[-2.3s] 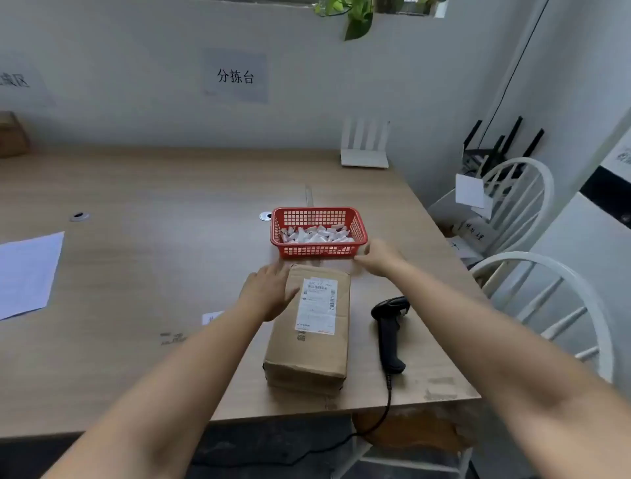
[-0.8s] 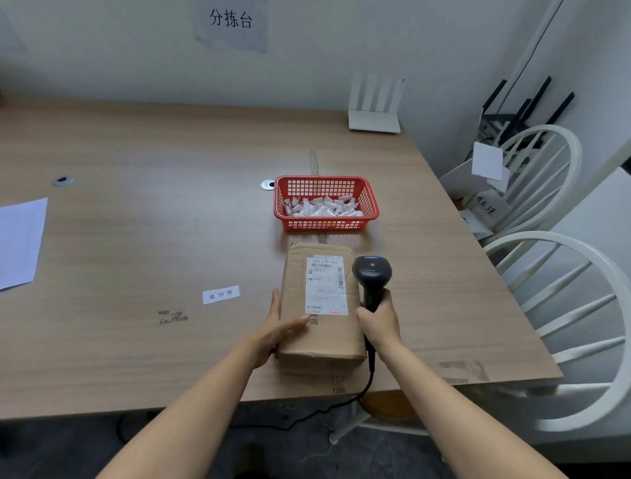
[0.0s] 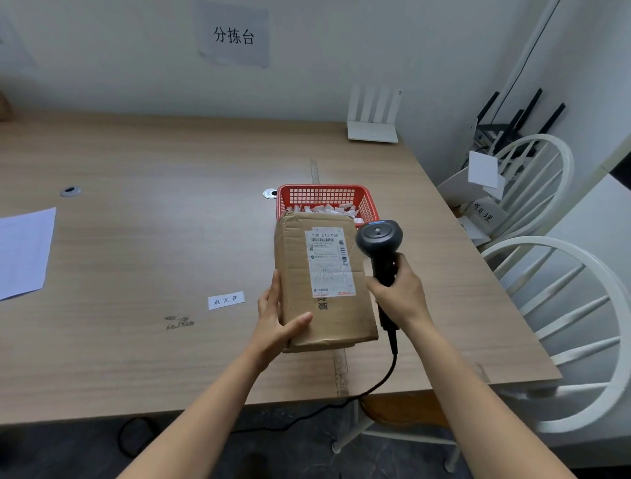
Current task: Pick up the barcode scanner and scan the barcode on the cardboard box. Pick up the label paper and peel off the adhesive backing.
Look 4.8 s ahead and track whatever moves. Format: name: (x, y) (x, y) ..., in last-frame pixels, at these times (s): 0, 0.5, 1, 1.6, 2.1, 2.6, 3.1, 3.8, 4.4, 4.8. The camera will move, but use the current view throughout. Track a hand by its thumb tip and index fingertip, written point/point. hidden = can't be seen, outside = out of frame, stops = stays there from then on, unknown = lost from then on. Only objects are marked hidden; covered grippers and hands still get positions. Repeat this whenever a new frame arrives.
brown cardboard box: (323, 281) (321, 275) (320, 281) (333, 292) (334, 288) (335, 288) (342, 289) stops
black barcode scanner: (383, 267) (371, 285) (379, 288) (405, 297) (400, 306) (392, 308) stops
small white printed label: (226, 300) (226, 300) (226, 300) (226, 300) (226, 300) (226, 300) (226, 300) (224, 296) (206, 239) (222, 204)
left hand: (315, 314)/(279, 266) (317, 310)/(282, 260) (315, 312)/(283, 266) (325, 307)/(298, 284) (320, 299)/(296, 275) (311, 295)/(299, 278) (232, 295)/(230, 281) (217, 303)/(221, 292) (208, 253)/(203, 249) (216, 218)/(217, 219)
right hand: (366, 276)/(374, 265) (352, 285)/(353, 285) (357, 285)/(358, 283) (385, 294)/(396, 293) (381, 313)/(410, 305) (395, 287)/(416, 290) (250, 280)/(249, 278) (237, 298)/(239, 290) (218, 249)/(219, 248) (228, 211)/(226, 209)

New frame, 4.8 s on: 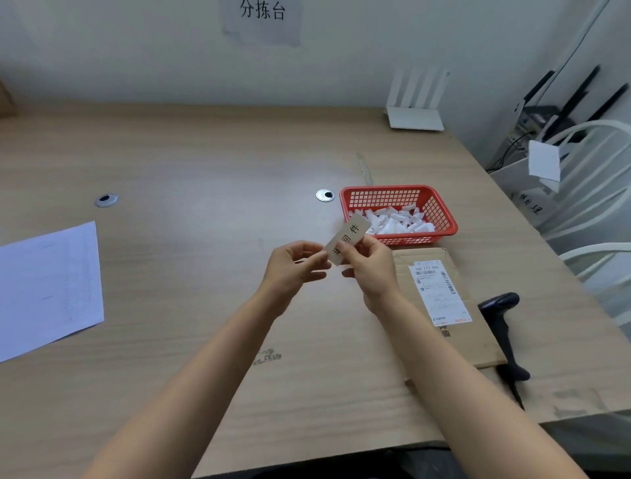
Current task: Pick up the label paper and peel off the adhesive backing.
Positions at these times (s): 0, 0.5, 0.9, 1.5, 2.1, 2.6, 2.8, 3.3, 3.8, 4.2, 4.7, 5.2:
small white printed label: (347, 238) (367, 234) (365, 252) (359, 268) (365, 270) (365, 264) (364, 262) (365, 264) (368, 269) (372, 274) (370, 275) (397, 261)
left hand: (328, 250)/(330, 251) (340, 251)/(349, 256) (344, 253)/(353, 262) (351, 261)/(356, 270) (358, 266)/(364, 273) (362, 264)/(369, 265) (364, 264)/(372, 267) (361, 265)/(368, 272) (361, 265)/(370, 271) (371, 269)/(378, 278) (367, 282)/(376, 288) (362, 266)/(374, 272)
right hand: (339, 240)/(337, 238) (357, 240)/(355, 237) (363, 248)/(389, 224) (353, 263)/(352, 265) (360, 263)/(362, 270) (368, 257)/(364, 262) (368, 259)/(365, 260) (366, 260)/(364, 266) (370, 259)/(367, 264) (372, 266)/(372, 270) (373, 276)/(372, 283) (411, 259)/(411, 263)

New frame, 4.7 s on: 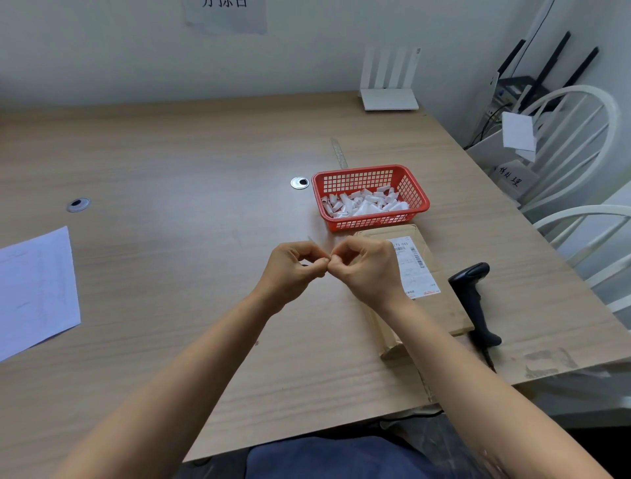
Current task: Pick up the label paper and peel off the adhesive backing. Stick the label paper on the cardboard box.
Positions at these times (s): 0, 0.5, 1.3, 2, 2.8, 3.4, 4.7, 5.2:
brown cardboard box: (416, 290) (416, 290) (416, 290) (416, 290) (416, 290) (416, 290) (408, 294) (569, 321)
small white printed label: (325, 253) (351, 238) (429, 186) (413, 198) (394, 221) (385, 230) (403, 233) (620, 240)
label backing paper: hidden (329, 233) (348, 188) hidden hidden hidden hidden hidden
left hand: (326, 261)/(333, 266) (323, 246)/(331, 250) (343, 185)/(346, 188) (406, 199)/(409, 198) (381, 218)/(381, 217) (376, 227)/(366, 225) (412, 318)/(375, 260) (552, 350)/(547, 258)
right hand: (330, 254)/(330, 261) (369, 235)/(367, 238) (444, 185)/(444, 186) (420, 195)/(418, 200) (407, 212)/(406, 214) (391, 223)/(397, 221) (415, 315)/(425, 263) (561, 349)/(625, 296)

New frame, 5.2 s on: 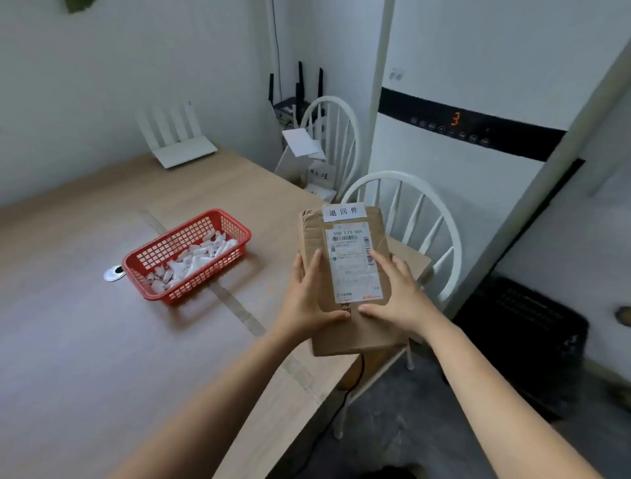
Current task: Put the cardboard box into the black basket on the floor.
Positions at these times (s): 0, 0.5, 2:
brown cardboard box: (353, 281) (562, 279) (505, 351)
small white printed label: (344, 211) (590, 208) (518, 329)
left hand: (350, 311)/(317, 244) (569, 308)/(541, 235) (511, 350)/(503, 325)
right hand: (355, 306)/(369, 245) (577, 306)/(605, 254) (514, 351)/(528, 347)

